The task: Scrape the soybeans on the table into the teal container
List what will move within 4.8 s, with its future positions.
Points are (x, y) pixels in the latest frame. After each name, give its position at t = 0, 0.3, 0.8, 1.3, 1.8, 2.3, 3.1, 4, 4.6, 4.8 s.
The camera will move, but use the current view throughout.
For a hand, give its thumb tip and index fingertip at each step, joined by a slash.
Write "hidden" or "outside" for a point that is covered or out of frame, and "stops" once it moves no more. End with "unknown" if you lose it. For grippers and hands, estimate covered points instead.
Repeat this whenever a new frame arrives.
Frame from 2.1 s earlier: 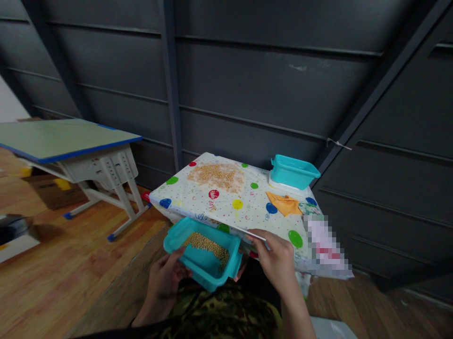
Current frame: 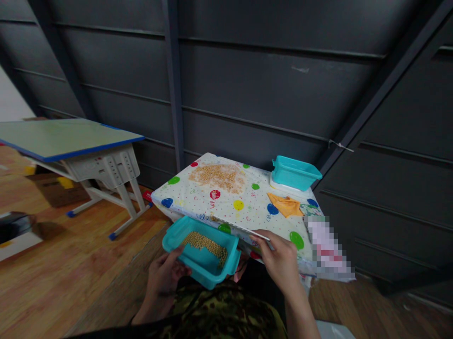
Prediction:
white slotted plastic scraper: (240, 233) (234, 232) (231, 211) (228, 228) (239, 227) (237, 209) (229, 175) (220, 175) (250, 164) (255, 171)
right hand: (257, 231)/(247, 237) (254, 235)/(243, 240) (248, 215)/(242, 217) (247, 231)/(237, 235) (257, 230)/(249, 235) (249, 211)/(249, 221) (230, 170)/(239, 172) (224, 173)/(231, 173) (251, 161)/(257, 167) (260, 168)/(261, 176)

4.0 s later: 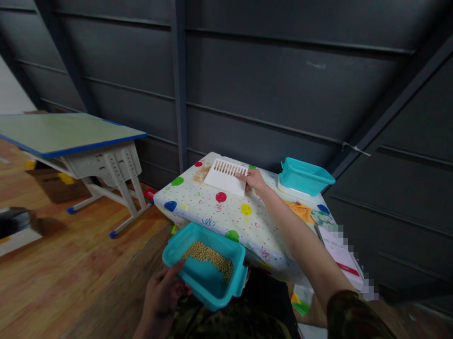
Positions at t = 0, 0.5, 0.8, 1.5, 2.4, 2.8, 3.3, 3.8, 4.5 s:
white slotted plastic scraper: (226, 177) (258, 166) (263, 174) (252, 174) (242, 181) (237, 184) (235, 186) (233, 187) (239, 181)
right hand: (231, 175)/(238, 175) (260, 163)/(266, 169) (268, 171)/(269, 178) (257, 176)/(263, 186) (248, 182)/(257, 193) (246, 186)/(256, 196) (242, 187)/(253, 198) (242, 190)/(251, 199) (247, 186)/(250, 193)

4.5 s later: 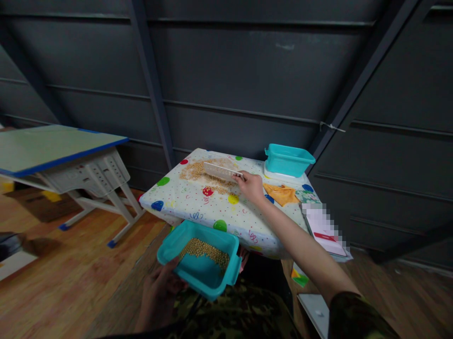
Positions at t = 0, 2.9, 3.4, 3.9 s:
white slotted plastic scraper: (223, 172) (216, 180) (243, 183) (247, 200)
right hand: (232, 176)/(235, 183) (226, 182)/(233, 188) (252, 184)/(259, 195) (261, 207)/(256, 208)

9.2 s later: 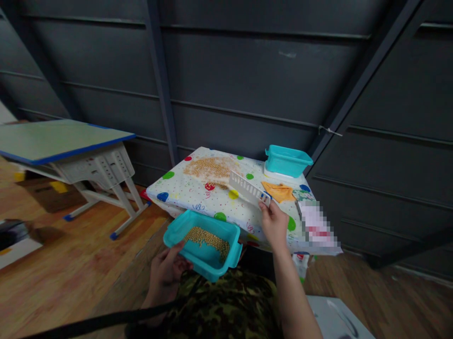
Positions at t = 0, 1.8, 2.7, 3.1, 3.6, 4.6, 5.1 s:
white slotted plastic scraper: (248, 191) (237, 191) (235, 193) (233, 194) (233, 197) (236, 197) (229, 211)
right hand: (260, 202)/(260, 214) (248, 197)/(259, 213) (246, 197)/(255, 213) (244, 198)/(254, 214) (244, 200)/(253, 215) (248, 202)/(255, 217) (242, 213)/(250, 229)

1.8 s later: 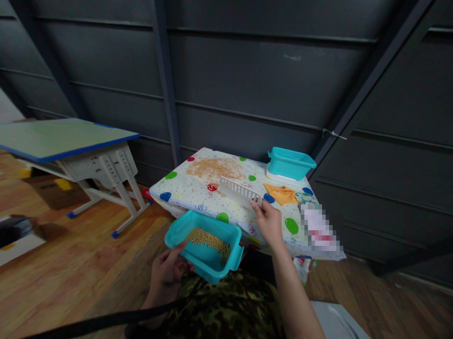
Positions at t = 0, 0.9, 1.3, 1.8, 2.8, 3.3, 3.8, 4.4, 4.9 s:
white slotted plastic scraper: (239, 193) (237, 195) (236, 196) (236, 198) (238, 199) (231, 212) (240, 200) (244, 189) (231, 187)
right hand: (251, 199)/(261, 215) (249, 199)/(257, 215) (247, 200)/(256, 216) (247, 202)/(255, 217) (250, 204)/(258, 219) (245, 215)/(252, 231) (250, 207)/(255, 223) (253, 194)/(257, 206) (242, 193)/(247, 206)

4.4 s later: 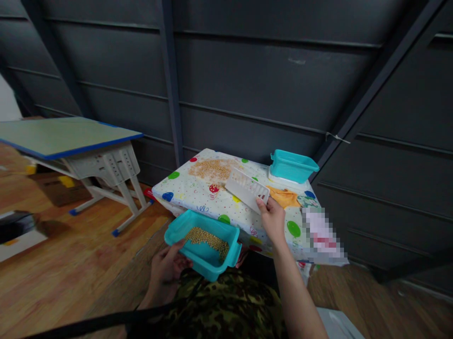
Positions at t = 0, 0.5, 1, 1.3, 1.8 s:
white slotted plastic scraper: (246, 190) (233, 189) (234, 190) (231, 191) (226, 206)
right hand: (255, 195)/(259, 208) (243, 195)/(248, 208) (244, 197)/(250, 210) (242, 198)/(247, 210) (239, 210)/(243, 223)

